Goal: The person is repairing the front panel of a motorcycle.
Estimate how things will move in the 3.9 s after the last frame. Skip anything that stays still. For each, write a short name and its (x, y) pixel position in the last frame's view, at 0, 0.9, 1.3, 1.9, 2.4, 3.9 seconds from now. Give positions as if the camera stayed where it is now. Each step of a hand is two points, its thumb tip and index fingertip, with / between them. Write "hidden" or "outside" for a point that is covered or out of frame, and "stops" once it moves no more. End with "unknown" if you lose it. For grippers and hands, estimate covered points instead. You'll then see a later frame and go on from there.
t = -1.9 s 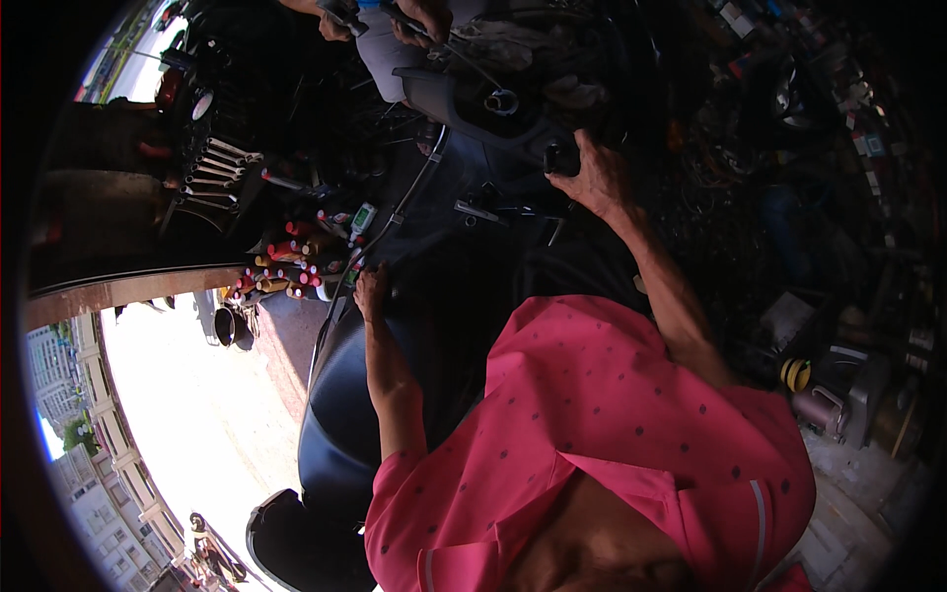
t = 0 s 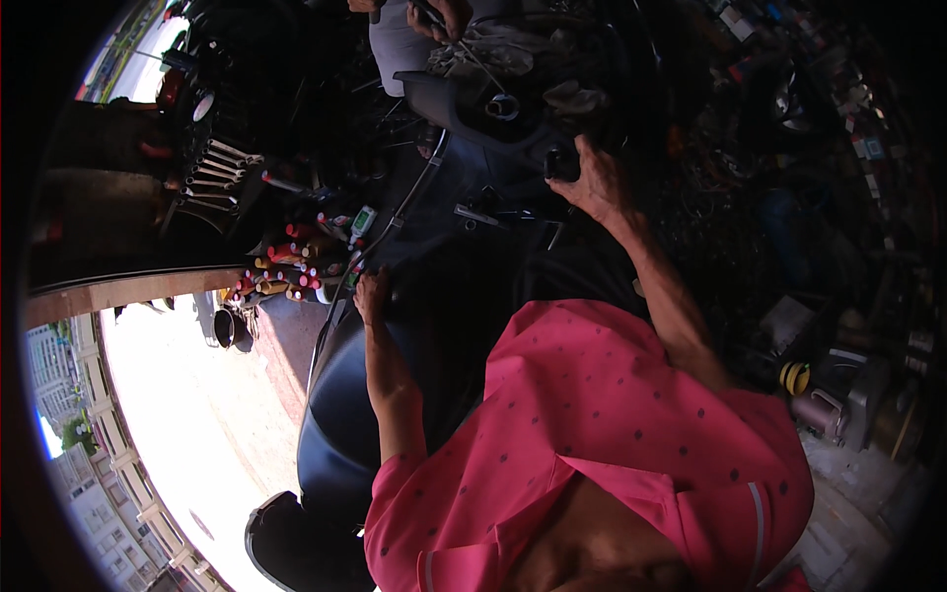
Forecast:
left hand: (385, 264)/(375, 272) (384, 264)/(376, 274) (383, 265)/(376, 275) (384, 264)/(377, 273) (383, 266)/(376, 273) (407, 256)/(400, 268)

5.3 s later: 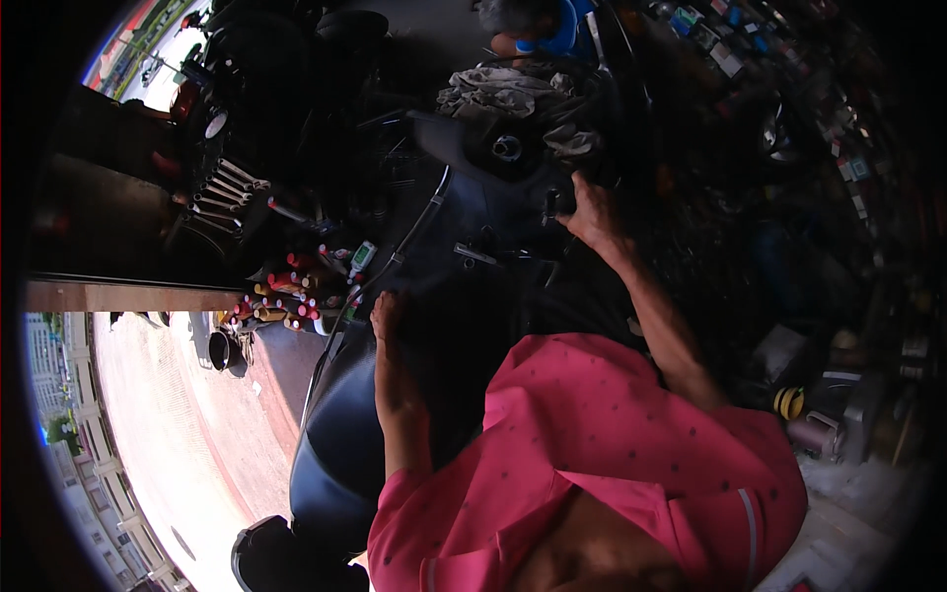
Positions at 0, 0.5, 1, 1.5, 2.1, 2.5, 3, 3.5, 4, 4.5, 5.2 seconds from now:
left hand: (407, 292)/(398, 298) (407, 291)/(398, 299) (404, 292)/(396, 300) (406, 291)/(397, 298) (406, 291)/(395, 297) (406, 292)/(394, 299) (406, 290)/(395, 297) (411, 289)/(401, 294) (598, 286)/(589, 280) (599, 285)/(581, 284) (585, 263)/(566, 281)

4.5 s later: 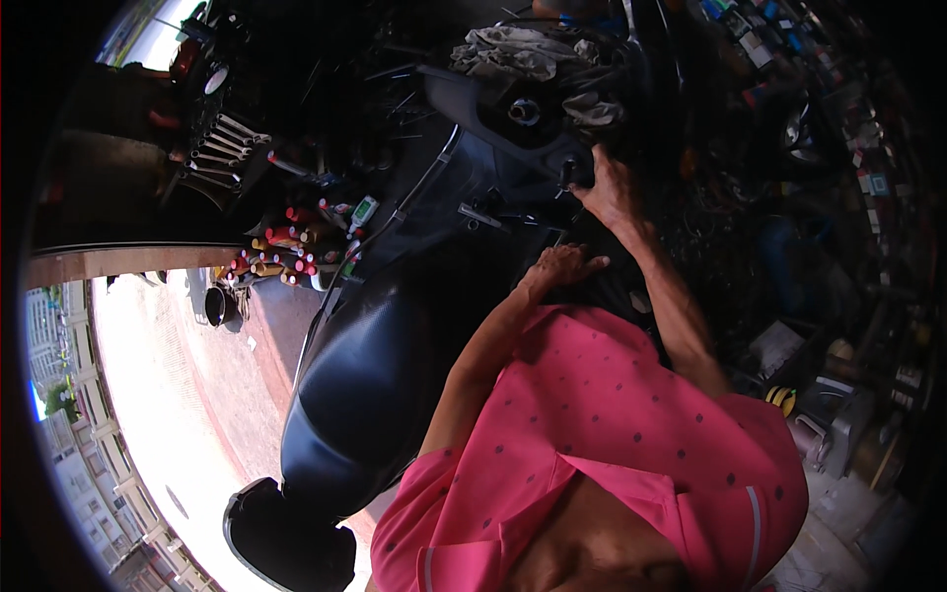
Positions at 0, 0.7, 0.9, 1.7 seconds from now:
left hand: (608, 261)/(588, 258) (595, 238)/(574, 252) (590, 229)/(583, 244) (614, 264)/(592, 259)

